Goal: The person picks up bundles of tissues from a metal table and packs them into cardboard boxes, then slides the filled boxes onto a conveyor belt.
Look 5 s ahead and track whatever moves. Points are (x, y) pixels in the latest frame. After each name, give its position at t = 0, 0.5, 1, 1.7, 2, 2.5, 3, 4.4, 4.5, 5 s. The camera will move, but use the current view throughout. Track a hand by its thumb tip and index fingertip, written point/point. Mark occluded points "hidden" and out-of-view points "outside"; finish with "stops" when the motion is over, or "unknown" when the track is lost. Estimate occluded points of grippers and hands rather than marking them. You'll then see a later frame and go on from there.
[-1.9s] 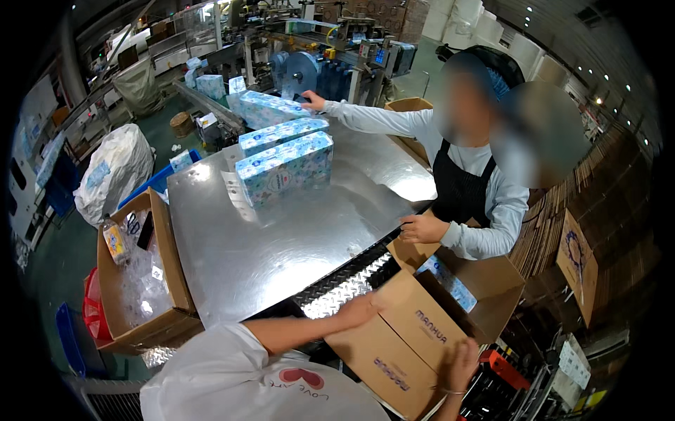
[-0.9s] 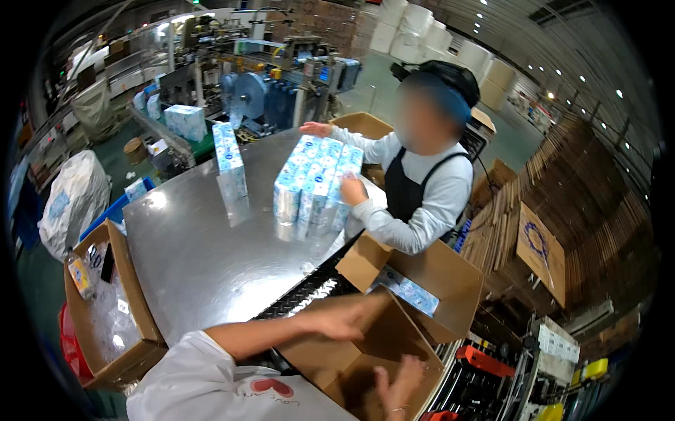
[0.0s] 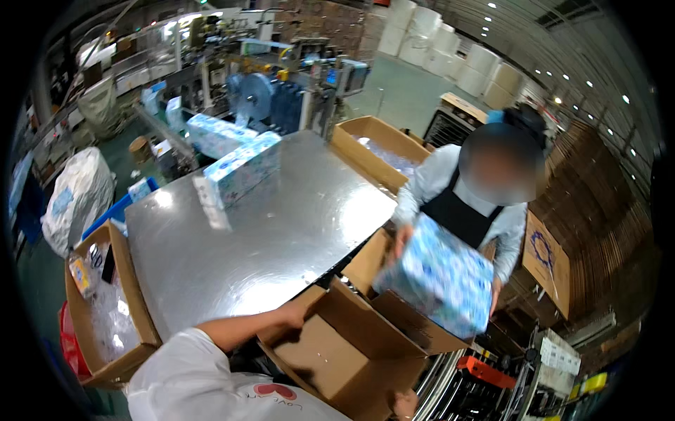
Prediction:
brown cardboard box: (343, 353) (321, 353) stops
blue floral tissue pack: (243, 168) (243, 168) (240, 167) (269, 212) (280, 213) (283, 220) (267, 213) (360, 357) (360, 358) (345, 356)
blue floral tissue pack: (219, 137) (219, 137) (219, 137) (237, 154) (245, 179) (248, 207) (237, 210) (335, 374) (337, 373) (327, 372)
blue floral tissue pack: (175, 114) (175, 114) (175, 114) (175, 114) (175, 114) (230, 146) (204, 197) (315, 383) (317, 383) (306, 384)
left hand: (303, 328)/(306, 320) (249, 219)/(243, 198) (240, 193)/(231, 170) (241, 179)/(230, 160) (257, 235)/(248, 209) (259, 162)/(258, 159) (219, 255)/(220, 247) (312, 394)/(342, 360) (311, 392)/(342, 360) (311, 371)/(315, 365)
right hand: (398, 395)/(396, 391) (395, 354)/(422, 337) (328, 329)/(340, 312) (277, 234)/(304, 221) (288, 235)/(299, 218) (293, 244)/(299, 230) (288, 234)/(294, 221) (347, 378)/(360, 345) (349, 387)/(366, 352) (326, 398)/(337, 383)

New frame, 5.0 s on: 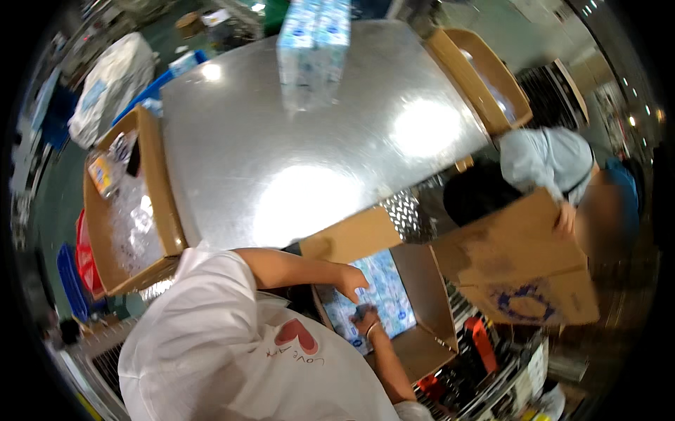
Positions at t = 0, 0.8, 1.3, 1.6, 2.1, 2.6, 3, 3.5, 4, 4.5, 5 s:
pair of blue floral tissue packs: (314, 44) (314, 44) (314, 44) (314, 44) (314, 44) (314, 44) (314, 44) (314, 44) (347, 119) (357, 188) (365, 166)
blue floral tissue pack: hidden hidden hidden hidden hidden hidden hidden outside outside (300, 81) (294, 147)
small clear plastic bag with white hook: hidden (150, 216) (147, 214) (155, 190) (375, 277) (404, 311) (399, 301) hidden hidden hidden hidden
left hand: (352, 296)/(357, 288) (194, 252)/(192, 250) (146, 213)/(148, 215) (135, 191)/(138, 190) (368, 268)/(370, 265) (337, 252)/(340, 253) (134, 202)/(132, 203) (254, 53)/(247, 51) (312, 152)/(313, 120) (302, 134)/(300, 128) (294, 117)/(305, 119)
right hand: (350, 320)/(365, 305) (357, 281)/(353, 272) (375, 295)/(372, 286) (369, 291)/(368, 281) (383, 291)/(380, 283) (415, 314)/(411, 318) (392, 297)/(395, 296) (355, 82)/(360, 77) (393, 176)/(395, 170) (390, 215)/(390, 204) (400, 195)/(394, 185)

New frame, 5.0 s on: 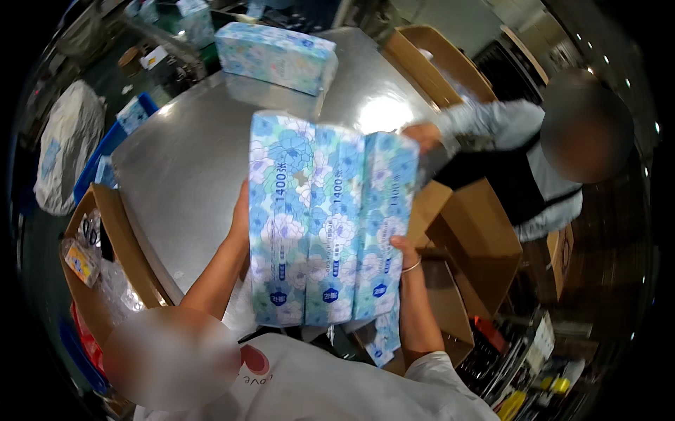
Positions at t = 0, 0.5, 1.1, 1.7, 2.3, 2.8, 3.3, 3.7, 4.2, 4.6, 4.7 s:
brown cardboard box: (427, 316) (427, 316) (427, 316) (427, 316) (426, 340) (436, 343) (461, 353) (495, 351) (506, 377) stops
pair of blue floral tissue packs: (361, 224) (440, 343) (427, 334) (427, 332) (464, 339) (464, 339) hidden hidden hidden hidden hidden
blue floral tissue pack: (281, 219) (381, 357) (374, 357) (361, 358) (385, 356) hidden hidden hidden hidden hidden hidden
left hand: (270, 184)/(279, 177) (337, 343)/(338, 333) (388, 358)/(406, 332) (349, 343)/(368, 317) (380, 300)/(369, 295) (376, 329)/(397, 291) (380, 327)/(373, 308) (435, 327)/(437, 311) (292, 297)/(287, 290) (328, 272)/(326, 267) (362, 294)/(361, 289)
right hand: (393, 233)/(381, 218) (468, 372)/(471, 324) (391, 383)/(420, 351) (380, 367)/(405, 340) (427, 359)/(428, 361) (458, 332)/(462, 332) (439, 330)/(450, 327) (424, 339)/(447, 331) (474, 377)/(485, 375) unknown

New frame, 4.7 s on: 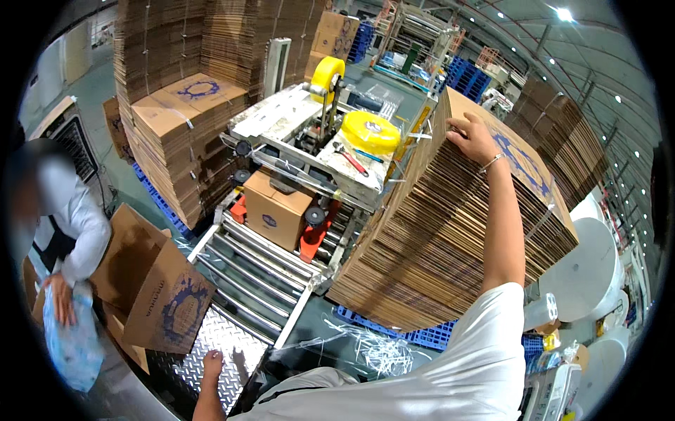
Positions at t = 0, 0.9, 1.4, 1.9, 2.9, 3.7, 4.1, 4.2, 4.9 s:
brown cardboard box: (515, 158) (521, 162) (524, 165) (526, 167) (186, 217) (198, 345) (210, 340) (223, 344) (213, 344)
left hand: (220, 358)/(218, 356) (218, 383)/(218, 383) (220, 385)/(218, 385) (218, 378)/(217, 380) (180, 349)/(123, 328) (133, 401)/(126, 401) (180, 409)/(152, 397) outside/(178, 399) (195, 375)/(158, 363)
right hand: (451, 134)/(450, 120) (483, 145)/(481, 138) (502, 173)/(502, 166) (539, 201)/(541, 191) unknown

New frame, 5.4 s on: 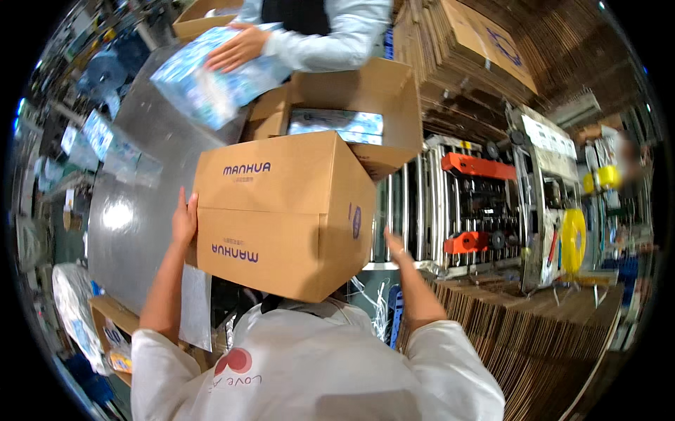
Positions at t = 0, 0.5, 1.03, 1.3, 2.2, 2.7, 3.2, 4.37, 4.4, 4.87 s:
brown cardboard box: (285, 216) (382, 235) (330, 243) (332, 241) (287, 221) (282, 231) stops
bundle of three blue floral tissue packs: hidden (108, 151) (108, 151) (108, 151) (108, 151) (108, 151) (116, 145) (113, 178) (116, 171) (282, 240)
left hand: (201, 197)/(190, 188) (277, 198)/(291, 197) (282, 214)/(263, 171) (278, 216)/(265, 167) (255, 289)/(254, 267) (138, 210)/(130, 198) (93, 176)/(98, 174) (137, 254)/(139, 236) (151, 258)/(149, 240) (191, 263)/(192, 253)
right hand: (386, 226)/(389, 235) (457, 260)/(452, 252) (408, 277)/(406, 269) (415, 267)/(410, 262) (373, 228)/(368, 221) (272, 190)/(273, 168) (129, 119)/(138, 121) (137, 147)/(146, 122) (144, 145)/(152, 115) (298, 201)/(298, 186)

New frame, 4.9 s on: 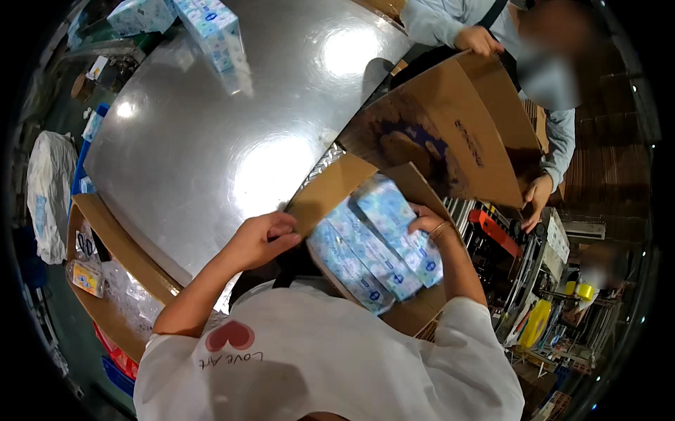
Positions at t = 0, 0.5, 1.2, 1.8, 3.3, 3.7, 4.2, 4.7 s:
bundle of three blue floral tissue packs: (374, 244) (356, 235) hidden hidden (355, 240) (355, 240) hidden hidden
blue floral tissue pack: (211, 32) (211, 32) (193, 16) (160, 126) hidden hidden hidden hidden
left hand: (295, 237)/(291, 223) (229, 241)/(222, 226) (179, 274)/(181, 278) (170, 281)/(171, 283) (242, 196)/(240, 192) (210, 189)/(206, 190) stops
right hand: (406, 219)/(399, 199) (349, 249)/(372, 211) (218, 48)/(225, 24) (234, 146)/(231, 107) (307, 212)/(307, 185) (235, 142)/(230, 122) (153, 119)/(147, 106) (240, 224)/(229, 212)

